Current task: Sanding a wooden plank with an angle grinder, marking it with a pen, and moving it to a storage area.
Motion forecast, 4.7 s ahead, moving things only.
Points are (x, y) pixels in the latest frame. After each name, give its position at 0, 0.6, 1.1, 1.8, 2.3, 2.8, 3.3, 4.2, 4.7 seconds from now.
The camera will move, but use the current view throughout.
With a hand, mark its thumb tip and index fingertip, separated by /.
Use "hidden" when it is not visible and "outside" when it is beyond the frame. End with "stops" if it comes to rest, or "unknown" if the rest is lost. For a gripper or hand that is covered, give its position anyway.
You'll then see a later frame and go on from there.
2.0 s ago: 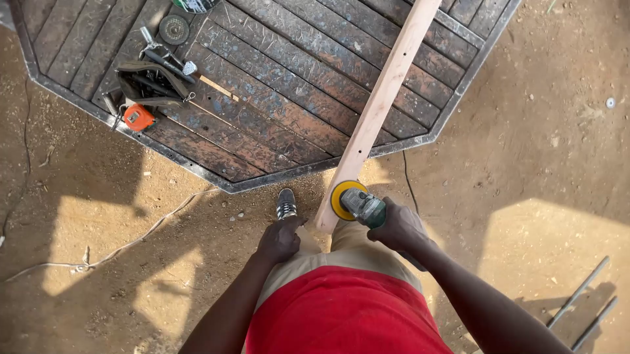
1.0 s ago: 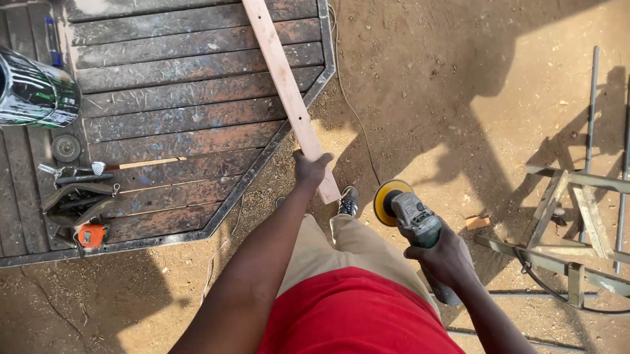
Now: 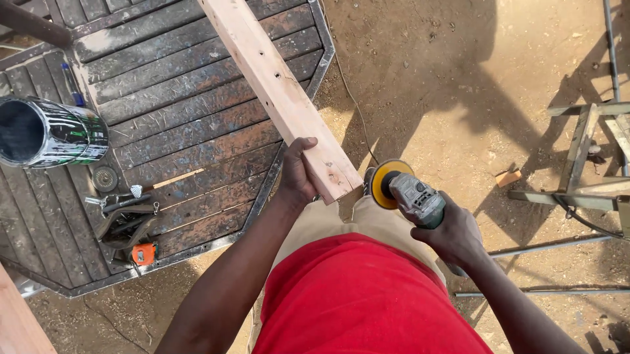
long wooden plank: (269, 81) (264, 82) (261, 83) (272, 92) (271, 87) (276, 83) (277, 83) (240, 79) (237, 129)
angle grinder with yellow disc: (417, 202) (403, 211) (381, 223) (386, 230) (415, 212) (403, 211) (395, 217) (420, 203) (436, 185)
left hand: (320, 140)/(322, 131) (310, 141)/(313, 126) (307, 142)/(311, 124) (338, 146)/(312, 148) (343, 146)/(308, 149) (345, 140)/(306, 147) (347, 137)/(310, 144) (259, 149)/(293, 155) (264, 228)/(292, 223)
right hand: (411, 233)/(428, 209) (391, 242)/(412, 218) (374, 251)/(394, 220) (387, 257)/(405, 228) (407, 241)/(432, 222) (396, 241)/(420, 219) (390, 239)/(412, 217) (412, 236)/(428, 218) (433, 220)/(446, 195)

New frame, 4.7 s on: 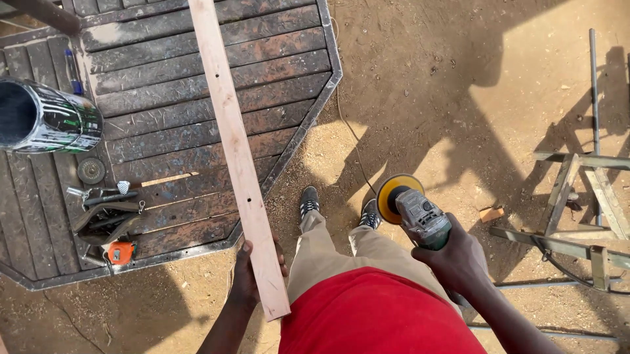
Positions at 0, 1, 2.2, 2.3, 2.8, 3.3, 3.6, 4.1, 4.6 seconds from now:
long wooden plank: (234, 140) (341, 159) (385, 131) (386, 129) (385, 126) (360, 122) (333, 132) (305, 153) (313, 149)
angle grinder with yellow disc: (423, 220) (467, 253) (479, 278) (492, 273) (475, 281) (490, 264) (477, 260) (485, 246) (479, 238)
left hand: (248, 243)/(277, 240) (382, 206)/(357, 206) (438, 178)/(397, 186) (439, 174)/(394, 185) (442, 170)/(398, 179) (399, 183)/(382, 177) (334, 190)/(378, 196) (336, 202)/(350, 191) (348, 201)/(341, 212)
right hand: (417, 255)/(431, 231) (469, 283)/(481, 258) (464, 304)/(487, 279) (479, 300)/(505, 281) (463, 305)/(487, 280) (478, 295)/(494, 271) (470, 293)/(486, 273) (468, 277)/(495, 258) (466, 270)/(489, 248)

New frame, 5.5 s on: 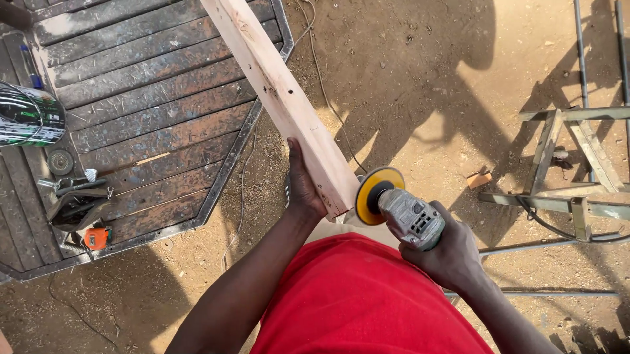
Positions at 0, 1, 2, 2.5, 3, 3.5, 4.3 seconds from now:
long wooden plank: (278, 90) (273, 86) (276, 84) (278, 82) (276, 83) (278, 80) (275, 53)
angle grinder with yellow disc: (409, 217) (412, 221) (398, 211) (401, 222) (412, 219) (417, 218) (399, 220)
left hand: (291, 144)/(319, 136) (276, 128)/(308, 124) (280, 121)/(312, 119) (277, 122)/(316, 116) (275, 120)/(316, 116) (276, 120)/(314, 112) (279, 89)/(321, 87)
right hand: (407, 249)/(420, 227) (398, 255)/(420, 229) (390, 242)/(407, 217) (398, 253)/(415, 231) (405, 254)/(419, 222) (410, 251)/(429, 230) (386, 246)/(406, 222)

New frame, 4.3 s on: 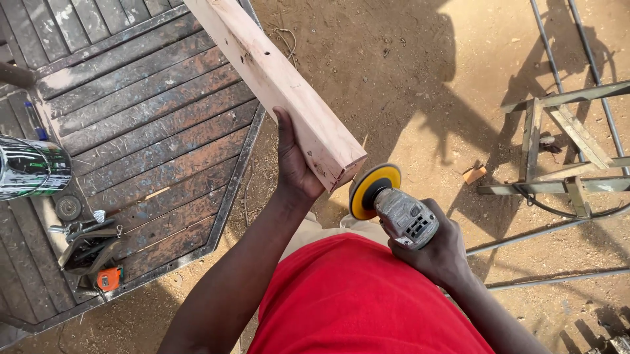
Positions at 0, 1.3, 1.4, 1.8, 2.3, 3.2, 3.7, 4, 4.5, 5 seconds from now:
long wooden plank: (271, 77) (257, 70) (257, 74) (255, 75) (254, 72) (259, 70) (257, 66) (257, 63) (250, 52) (243, 59)
angle grinder with yellow disc: (405, 216) (367, 233) (376, 222) (386, 213) (379, 221) (372, 224) (386, 208) (386, 208) (377, 219) (379, 221)
left hand: (278, 107)/(315, 102) (267, 106)/(307, 104) (267, 109)/(308, 106) (264, 110)/(304, 108) (264, 106)/(304, 104) (267, 94)/(311, 92) (268, 97)/(309, 95) (269, 95)/(310, 92) (267, 90)/(310, 87) (256, 95)/(300, 93)
right hand: (396, 243)/(411, 217) (362, 251)/(375, 225) (363, 240)/(382, 211) (372, 237)/(391, 209) (364, 243)/(381, 217) (359, 241)/(376, 215) (365, 234)/(386, 206) (366, 230)/(386, 199) (360, 235)/(381, 209) (368, 241)/(387, 211)

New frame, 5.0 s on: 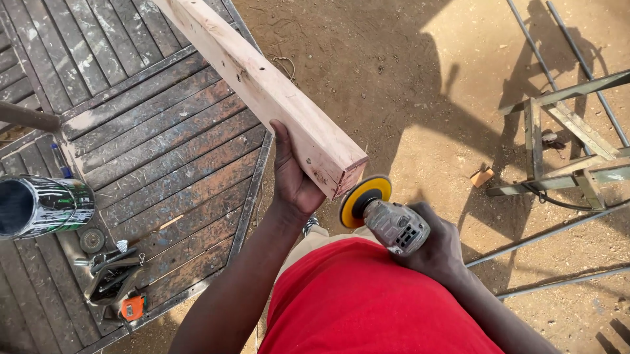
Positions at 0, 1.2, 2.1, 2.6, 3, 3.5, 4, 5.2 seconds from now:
long wooden plank: (260, 87) (189, 156) (183, 134) (193, 117) (184, 107) (163, 93) (144, 94) (169, 86)
angle grinder with yellow disc: (396, 226) (256, 205) (217, 193) (158, 19) (220, 160) (149, 4) (186, 105) (223, 154)
left hand: (273, 117)/(312, 112) (213, 220)/(238, 207) (213, 226)/(242, 229) (230, 217)/(262, 222) (227, 218)/(258, 222) (214, 219)/(253, 223) (198, 230)/(226, 247) (221, 239)/(234, 242)
right hand: (387, 247)/(402, 216) (279, 211)/(262, 193) (237, 188)/(220, 174) (186, 42)/(175, 17) (234, 146)/(214, 144) (175, 22)/outside (209, 117)/(199, 96) (240, 143)/(222, 139)

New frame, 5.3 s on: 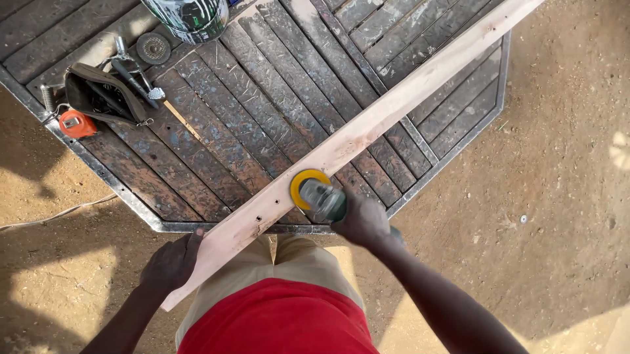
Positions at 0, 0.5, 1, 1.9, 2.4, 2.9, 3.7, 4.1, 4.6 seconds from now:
long wooden plank: (360, 133) (356, 134) (358, 143) (351, 152) (343, 156) (310, 185) (300, 197) (299, 197) (327, 177)
angle grinder with yellow disc: (325, 200) (453, 91) (382, 131) (371, 180) (336, 193) (256, 249) (238, 260) (206, 290) (219, 294)
left hand: (199, 245)/(203, 228) (188, 255)/(196, 234) (201, 257)/(208, 240) (215, 238)/(213, 256) (173, 266)/(161, 272) (153, 277)/(175, 266) (128, 274)/(182, 266) (127, 271)/(182, 267) (145, 274)/(181, 269)
right hand: (329, 221)/(342, 199) (440, 119)/(456, 107) (389, 156)/(394, 137) (368, 208)/(383, 187) (339, 219)/(352, 196) (260, 279)/(276, 250) (243, 291)/(257, 263) (215, 317)/(227, 283) (229, 318)/(238, 285)

